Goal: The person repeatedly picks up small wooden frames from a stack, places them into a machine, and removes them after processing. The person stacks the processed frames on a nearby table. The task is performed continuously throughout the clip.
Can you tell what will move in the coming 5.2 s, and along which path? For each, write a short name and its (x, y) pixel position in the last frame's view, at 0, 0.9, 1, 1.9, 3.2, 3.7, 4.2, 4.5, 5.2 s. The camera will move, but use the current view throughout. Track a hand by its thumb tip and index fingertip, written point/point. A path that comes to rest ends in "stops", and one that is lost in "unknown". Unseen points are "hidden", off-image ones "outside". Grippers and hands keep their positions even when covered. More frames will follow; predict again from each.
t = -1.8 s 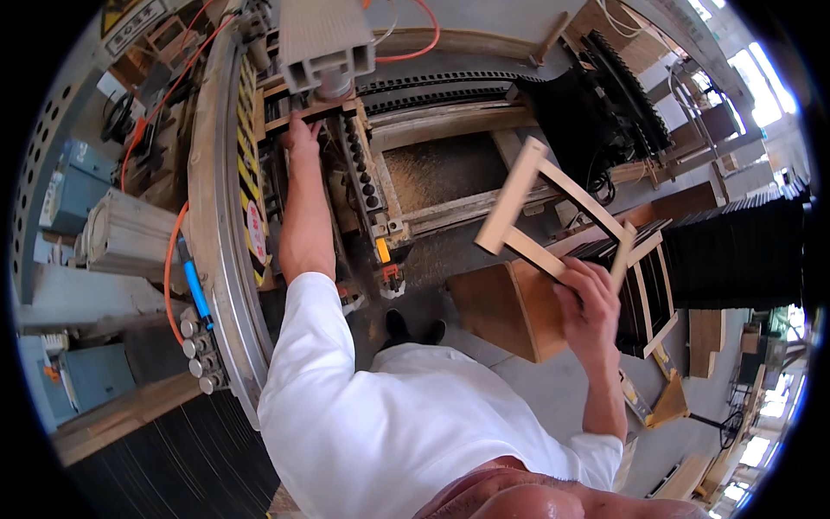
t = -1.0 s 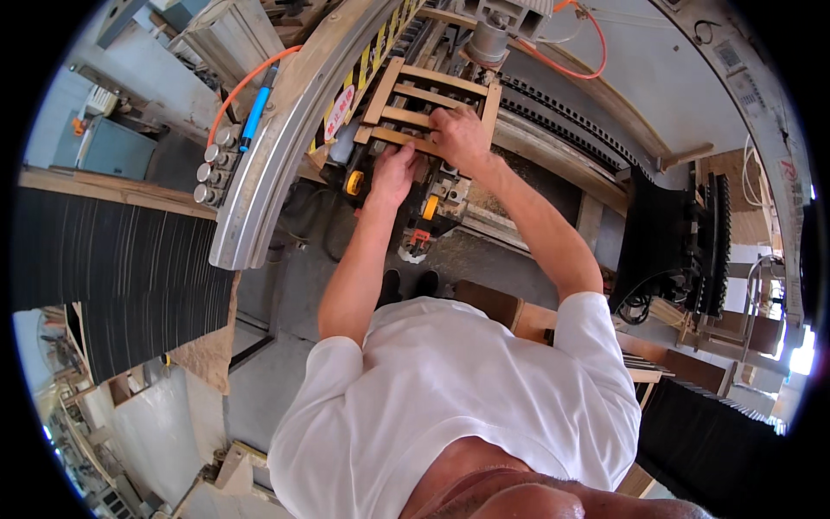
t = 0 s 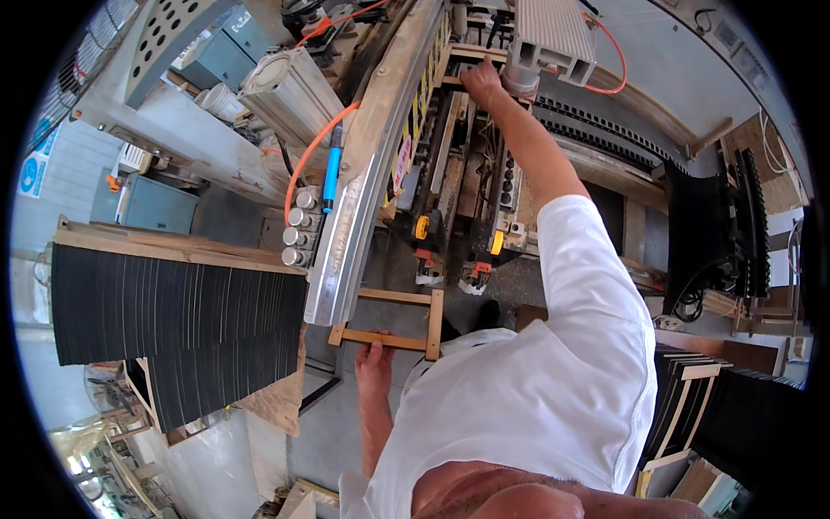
small wooden frame: (386, 319) (403, 312) (408, 309) (371, 340) (140, 382) (137, 396) (136, 385) (131, 359) (139, 390)
left hand: (378, 340)/(377, 330) (392, 325)/(393, 321) (398, 322)/(399, 318) (368, 357)/(363, 347) (128, 388)/(122, 382) (149, 378)/(135, 371) (157, 367)/(132, 358) (149, 358)/(125, 347) (485, 177)/(484, 172)
right hand: (473, 80)/(470, 79) (468, 83)/(457, 74) (465, 83)/(454, 72) (463, 78)/(458, 75) (439, 277)/(437, 266) (462, 319)/(460, 311) (519, 347)/(518, 336) (574, 378)/(577, 369) (676, 423)/(684, 418)

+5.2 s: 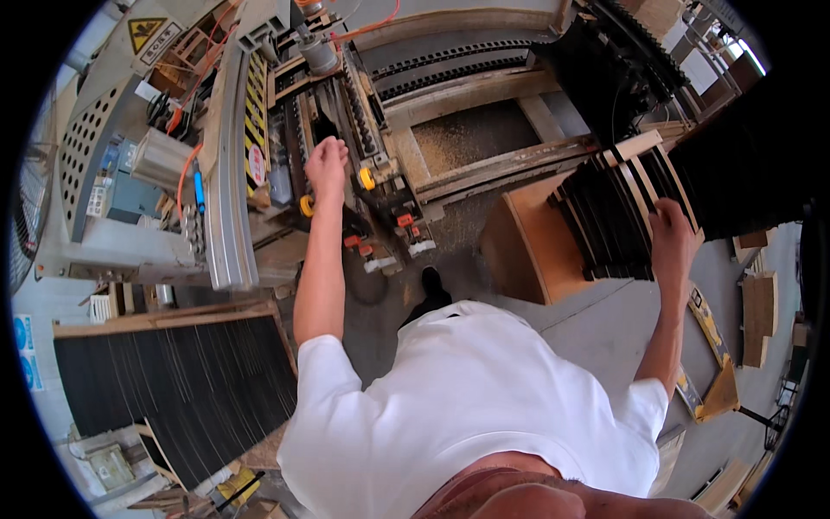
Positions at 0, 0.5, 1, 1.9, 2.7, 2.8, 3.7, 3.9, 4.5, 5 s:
small wooden frame: (303, 74) (308, 89) (317, 122) (334, 243) (322, 295) (325, 294) (347, 282) (348, 284) (348, 303) (271, 381)
small wooden frame: (655, 192) (515, 114) (333, 106) (310, 105) (301, 78) (304, 77) (307, 97) (298, 98) (298, 70) (295, 67)
left hand: (329, 141)/(332, 139) (298, 91)/(303, 101) (330, 143)/(333, 137) (348, 285)/(340, 276) (323, 325)/(321, 320) (323, 324)/(322, 320) (347, 300)/(345, 299) (351, 304)/(349, 304) (354, 313)/(352, 312) (293, 404)/(286, 397)
right hand: (656, 215)/(661, 204) (531, 173)/(525, 154) (353, 127)/(348, 122) (309, 122)/(301, 119) (299, 87)/(294, 89) (303, 87)/(299, 88) (290, 91)/(285, 89) (292, 104)/(283, 100) (296, 88)/(292, 88) (299, 87)/(294, 83)

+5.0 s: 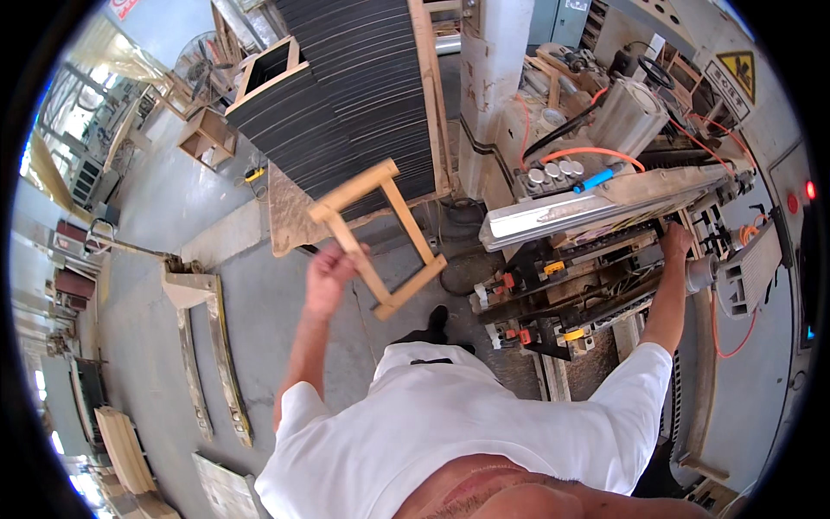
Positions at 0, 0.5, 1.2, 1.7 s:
small wooden frame: (379, 239) (241, 81) (254, 84) hidden
left hand: (352, 254)/(359, 243) (202, 90)/(213, 87) (242, 133)/(260, 129) (438, 345)/(438, 345)
right hand: (667, 237)/(672, 232) (620, 244)/(627, 240) (499, 348)/(509, 345) outside

